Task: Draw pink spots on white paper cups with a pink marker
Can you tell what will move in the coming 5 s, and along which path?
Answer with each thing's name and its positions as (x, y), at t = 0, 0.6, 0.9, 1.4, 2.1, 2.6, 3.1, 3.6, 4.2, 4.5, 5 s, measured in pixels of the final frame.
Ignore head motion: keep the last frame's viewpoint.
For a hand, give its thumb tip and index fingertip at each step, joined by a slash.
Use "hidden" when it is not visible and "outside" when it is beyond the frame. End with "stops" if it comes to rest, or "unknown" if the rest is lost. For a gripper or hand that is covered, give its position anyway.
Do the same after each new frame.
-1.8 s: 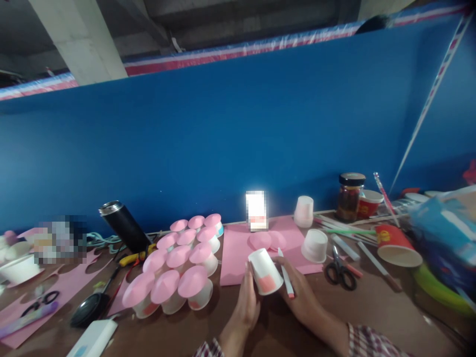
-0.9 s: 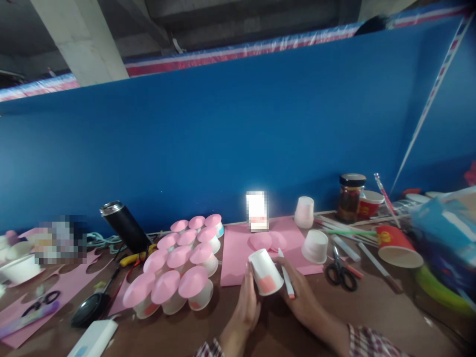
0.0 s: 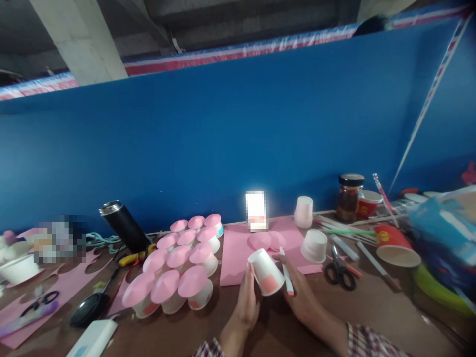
pink marker with white barrel: (286, 272) (285, 274) (291, 274) (291, 274) (289, 283) (289, 273) stops

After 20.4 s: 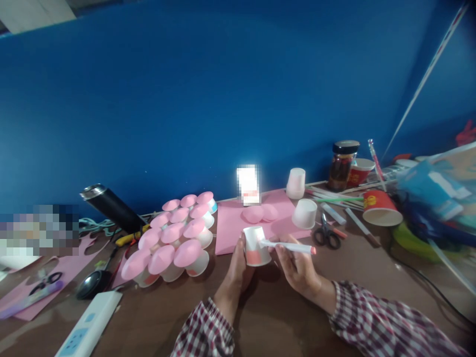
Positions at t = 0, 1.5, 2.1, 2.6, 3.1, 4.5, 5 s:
white paper cup with pink spots: (257, 246) (254, 244) (245, 235) (246, 233) (247, 231) (244, 235) (244, 235)
pink marker with white barrel: (289, 246) (285, 247) (279, 249) (280, 246) (278, 245) (289, 252) (290, 252)
left hand: (244, 233)/(258, 235) (239, 230)/(260, 232) (237, 233)/(247, 231) (236, 233)/(246, 228) (239, 234)/(251, 229) (233, 230)/(252, 231) (235, 231)/(248, 230)
right hand: (278, 244)/(268, 245) (276, 243)/(271, 237) (270, 247)/(263, 239) (271, 245)/(265, 234) (270, 243)/(263, 234) (280, 247)/(274, 242) (279, 245)/(275, 241)

